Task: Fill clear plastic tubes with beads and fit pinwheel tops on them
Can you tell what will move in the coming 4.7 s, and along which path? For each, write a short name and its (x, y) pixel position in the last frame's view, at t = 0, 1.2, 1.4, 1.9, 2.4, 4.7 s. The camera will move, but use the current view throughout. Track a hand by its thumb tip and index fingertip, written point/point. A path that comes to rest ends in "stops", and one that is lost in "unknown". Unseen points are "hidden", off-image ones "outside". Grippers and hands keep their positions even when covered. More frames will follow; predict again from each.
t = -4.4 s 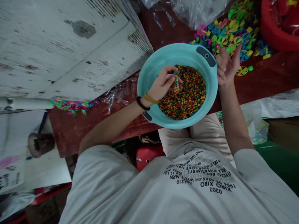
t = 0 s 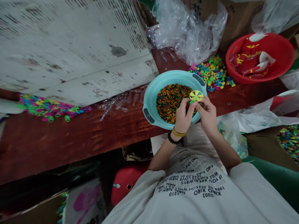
clear plastic tube: (194, 108) (173, 108) (170, 112) (173, 113) (169, 117) hidden
yellow and green pinwheel top: (196, 96) (166, 93) (160, 92) (156, 99) (152, 106) hidden
left hand: (195, 103)/(193, 104) (164, 98)/(172, 102) (157, 98)/(168, 100) (157, 105)/(167, 106) (156, 110)/(165, 112) (94, 171)/(99, 165)
right hand: (194, 102)/(194, 101) (175, 114)/(173, 112) (174, 113)/(173, 119) (172, 107)/(173, 118) (169, 115)/(171, 116) (219, 78)/(213, 78)

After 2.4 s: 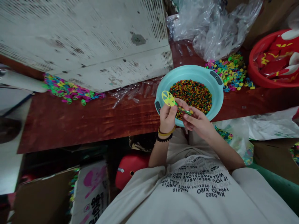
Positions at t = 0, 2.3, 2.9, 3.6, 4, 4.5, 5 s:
teal basin of beads: (190, 96) (190, 96) (189, 97) (186, 97) (182, 97) (189, 97) (194, 96)
clear plastic tube: hidden hidden hidden hidden (192, 99) (192, 96) (193, 93)
left hand: (173, 104)/(180, 106) (104, 154)/(109, 149) (135, 96)/(132, 96) unknown
right hand: (185, 110)/(185, 112) (239, 77)/(232, 76) (238, 84)/(232, 93) (232, 78)/(227, 88) (233, 75)/(226, 85) (235, 80)/(228, 88) (240, 80)/(228, 88)

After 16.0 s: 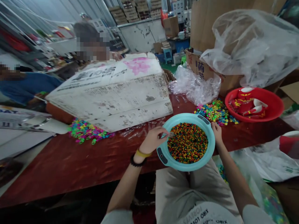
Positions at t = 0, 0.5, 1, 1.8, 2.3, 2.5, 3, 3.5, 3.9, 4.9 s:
teal basin of beads: (185, 142) (187, 140) (189, 138) (190, 137) stops
clear plastic tube: (168, 135) hidden hidden hidden (194, 126) hidden hidden hidden hidden (200, 142)
left hand: (168, 135)/(169, 136) (185, 129)/(186, 129) (194, 145)/(195, 147) (197, 137)/(198, 139) (193, 126)/(195, 128) (189, 133)/(188, 136) (190, 134)/(192, 136) (192, 152)/(190, 156) (184, 134)/(183, 137) (199, 144)/(201, 144)

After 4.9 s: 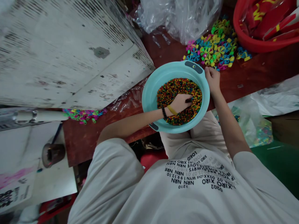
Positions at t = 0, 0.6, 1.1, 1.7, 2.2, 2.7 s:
teal basin of beads: (176, 96) (176, 96) (176, 97) (174, 99) (171, 102) (171, 102)
clear plastic tube: (192, 100) (196, 101) (183, 90) (169, 96) (164, 94) (152, 104)
left hand: (190, 103)/(193, 101) (195, 104)/(198, 101) (183, 92)/(183, 87) (166, 94)/(165, 92) (163, 95)/(160, 87) (148, 92)/(163, 90)
right hand: (206, 66)/(203, 76) (207, 66)/(202, 76) (206, 65)/(203, 76) (217, 65)/(208, 75) (209, 71)/(213, 67) (192, 68)/(189, 68)

